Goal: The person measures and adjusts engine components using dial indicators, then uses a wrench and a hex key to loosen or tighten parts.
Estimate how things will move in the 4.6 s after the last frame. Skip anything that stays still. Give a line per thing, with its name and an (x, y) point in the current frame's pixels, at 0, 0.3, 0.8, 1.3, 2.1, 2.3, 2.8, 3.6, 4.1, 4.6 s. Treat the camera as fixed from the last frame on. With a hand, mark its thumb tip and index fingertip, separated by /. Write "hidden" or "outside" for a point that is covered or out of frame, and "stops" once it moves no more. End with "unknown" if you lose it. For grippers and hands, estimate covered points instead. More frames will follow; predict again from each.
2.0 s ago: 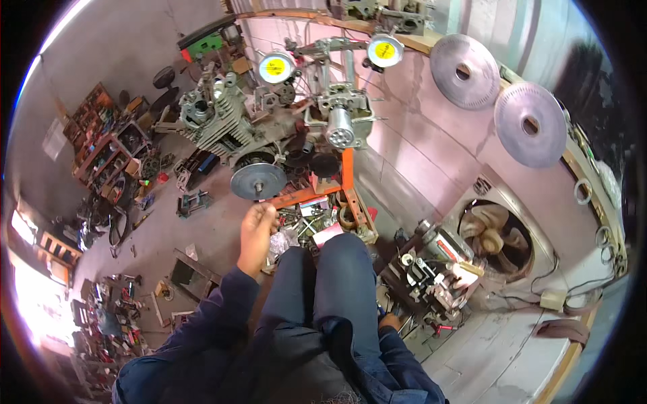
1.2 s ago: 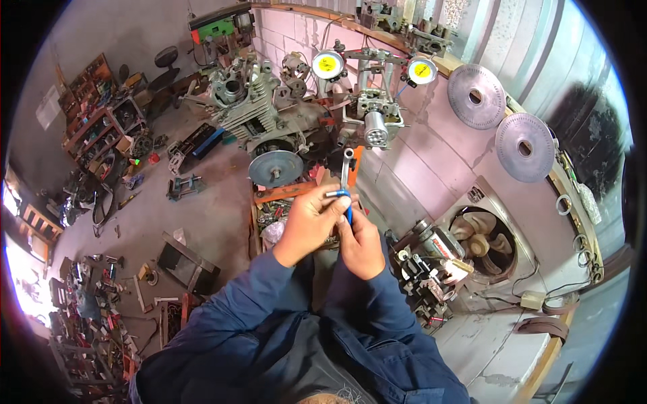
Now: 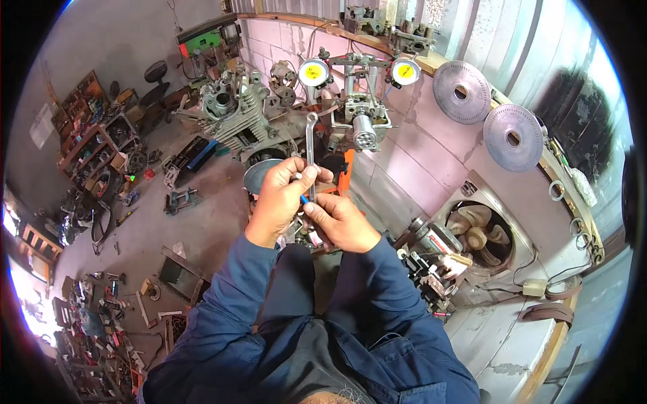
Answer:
blue hex key: (302, 198) (306, 182) (385, 169) (388, 151) (352, 96) (354, 98) (351, 99) (338, 99) (335, 100) (327, 105)
silver offset ring wrench: (310, 157) (281, 126) (314, 113) (314, 104) (316, 103) (316, 101) (318, 103) (317, 102) (318, 106) (314, 107)
left hand: (314, 166)/(320, 171) (294, 129)/(301, 129) (312, 113)/(310, 128) (312, 102)/(306, 117) (311, 100)/(308, 109) (310, 101)/(309, 107) (311, 101)/(311, 105) (311, 103)/(302, 112) (316, 114)/(304, 121) (312, 121)/(306, 121)
right hand: (307, 211)/(304, 218) (312, 203)/(311, 196) (394, 193)/(396, 183) (397, 183)/(391, 150) (367, 123)/(361, 101) (368, 122)/(363, 101) (366, 123)/(360, 102) (345, 122)/(352, 105) (328, 124)/(340, 105) (306, 132)/(322, 109)

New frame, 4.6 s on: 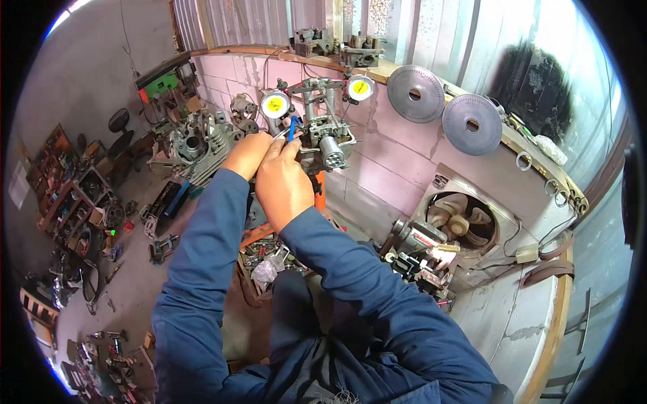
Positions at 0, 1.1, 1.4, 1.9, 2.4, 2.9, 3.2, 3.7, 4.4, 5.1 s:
blue hex key: (291, 133) (307, 189) (347, 196) (334, 173) (333, 168) (328, 179) (325, 179) (330, 176) (336, 174) (335, 190)
silver offset ring wrench: (278, 136) (246, 165) (283, 151) stops
left hand: (278, 150)/(273, 151) (262, 153)/(249, 165) (284, 128)/(287, 143) (296, 132)/(295, 143) (294, 134)/(295, 142) (294, 131)/(294, 141) (293, 133)/(293, 144) (295, 131)/(294, 143) (295, 131)/(300, 138) (296, 133)/(297, 144)
right hand: (277, 163)/(288, 139) (302, 199)/(300, 187) (346, 180)/(346, 173) (320, 163)/(342, 143) (322, 165)/(343, 148) (327, 165)/(336, 143) (324, 169)/(338, 148) (323, 165)/(343, 149) (330, 165)/(346, 148) (347, 193)/(342, 189)

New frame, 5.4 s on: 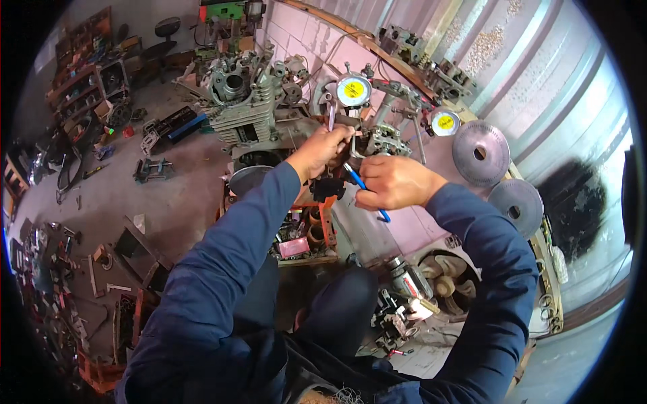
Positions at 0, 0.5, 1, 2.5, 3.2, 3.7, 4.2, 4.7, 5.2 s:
blue hex key: (366, 191) (378, 199) (376, 196) (399, 130) (399, 119) (398, 125) (403, 124) (362, 219) (358, 216)
silver offset ring wrench: (331, 136) (333, 134) (330, 136) (337, 112) (339, 113) (338, 113) (328, 131) (329, 137) (328, 137)
left hand: (351, 129)/(347, 141) (353, 128)/(350, 141) (352, 127)/(347, 142) (370, 119)/(368, 106) (369, 119)/(368, 103) (367, 120)/(365, 106) (353, 125)/(350, 133) (352, 129)/(355, 135) (352, 130)/(353, 138)
right hand: (369, 200)/(375, 194) (365, 170)/(370, 189) (371, 165)/(373, 185) (415, 152)/(409, 136) (422, 133)/(415, 121) (412, 135)/(415, 130) (421, 138)/(424, 131) (367, 208)/(364, 203) (368, 197)/(372, 195)

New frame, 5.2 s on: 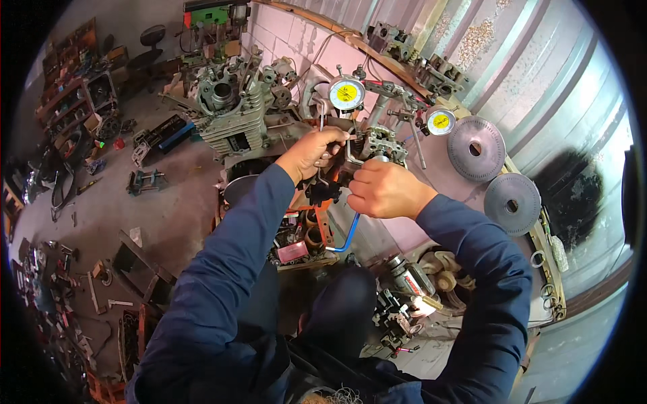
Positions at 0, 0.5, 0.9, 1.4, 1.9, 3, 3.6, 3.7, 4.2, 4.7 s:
blue hex key: (356, 221) (358, 217) (357, 214) (361, 186) (392, 134) (390, 131) (386, 133) (393, 133) (395, 242) (376, 206)
silver offset ring wrench: (320, 141) (323, 144) (319, 144) (320, 138) (318, 115) (335, 118) (330, 117) (318, 123) (322, 141) (324, 143)
left hand: (345, 133)/(346, 141) (346, 133)/(352, 138) (344, 133)/(347, 139) (345, 131)/(347, 139) (353, 117)/(354, 107) (363, 122)/(364, 113) (357, 119)/(359, 113) (349, 114)/(350, 115) (347, 132)/(344, 141) (345, 131)/(343, 140)
right hand: (365, 201)/(369, 199) (363, 167)/(368, 187) (369, 163)/(372, 184) (377, 190)/(381, 173) (410, 150)/(411, 146) (406, 145)/(416, 148) (398, 148)/(407, 151) (407, 147)/(417, 151) (377, 210)/(392, 192) (376, 204)/(375, 201)

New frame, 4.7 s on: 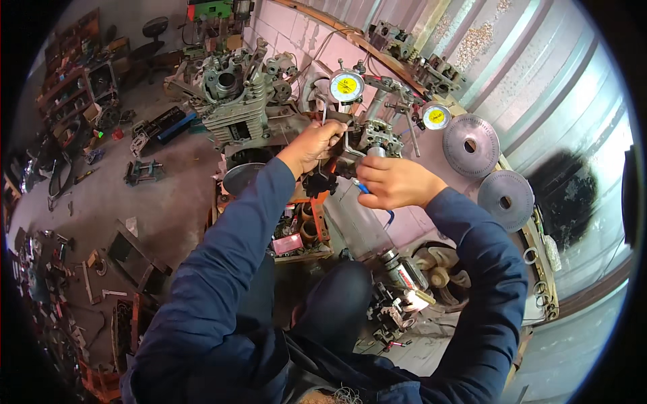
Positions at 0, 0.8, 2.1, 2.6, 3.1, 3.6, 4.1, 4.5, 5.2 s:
blue hex key: (371, 197) (364, 198) (369, 198) (371, 197) (370, 199) (370, 198) (370, 198) (368, 198) (402, 204)
left hand: (343, 125)/(341, 133) (345, 127)/(351, 136) (347, 126)/(353, 134) (345, 127)/(353, 134) (346, 127)/(352, 135) (345, 126)/(350, 135) (345, 126)/(347, 137) (344, 127)/(344, 136) (337, 112)/(337, 130)
right hand: (371, 195)/(371, 191) (367, 192)/(368, 191) (364, 159)/(375, 180) (360, 164)/(374, 183) (360, 165)/(375, 184) (359, 166)/(372, 184) (360, 166)/(374, 185) (358, 168)/(371, 184) (403, 198)/(410, 188)

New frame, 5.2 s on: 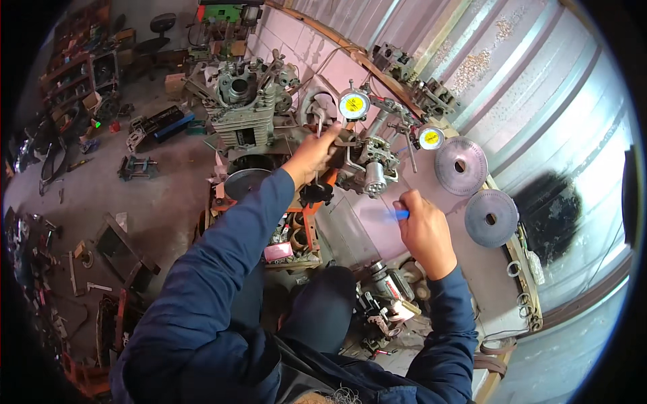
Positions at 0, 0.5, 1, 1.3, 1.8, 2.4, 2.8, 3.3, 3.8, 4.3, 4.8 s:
blue hex key: (394, 214) (392, 147) (384, 142) (386, 142) (379, 143) (378, 143) (380, 144) (322, 252) (366, 200) (368, 207) (371, 203)
silver offset ring wrench: (318, 139) (327, 123) (332, 124) (332, 123) (326, 123) (326, 122) (323, 125) (317, 151) (318, 148) (326, 147) (330, 146)
left hand: (338, 126)/(337, 143) (354, 131)/(356, 123) (359, 130)/(360, 118) (359, 131)/(359, 119) (354, 130)/(352, 119) (353, 130)/(349, 114) (350, 127)/(347, 122) (344, 137)/(335, 146) (342, 136)/(338, 144) (348, 141)/(343, 153) (351, 143)/(347, 155)
right hand: (396, 209)/(403, 200) (402, 168)/(403, 158) (393, 157)/(393, 148) (395, 156)/(396, 149) (390, 159)/(395, 163) (387, 159)/(391, 166) (390, 159)/(396, 164) (332, 241)/(343, 231) (359, 197)/(364, 194) (351, 185)/(358, 193) (367, 173)/(369, 186)

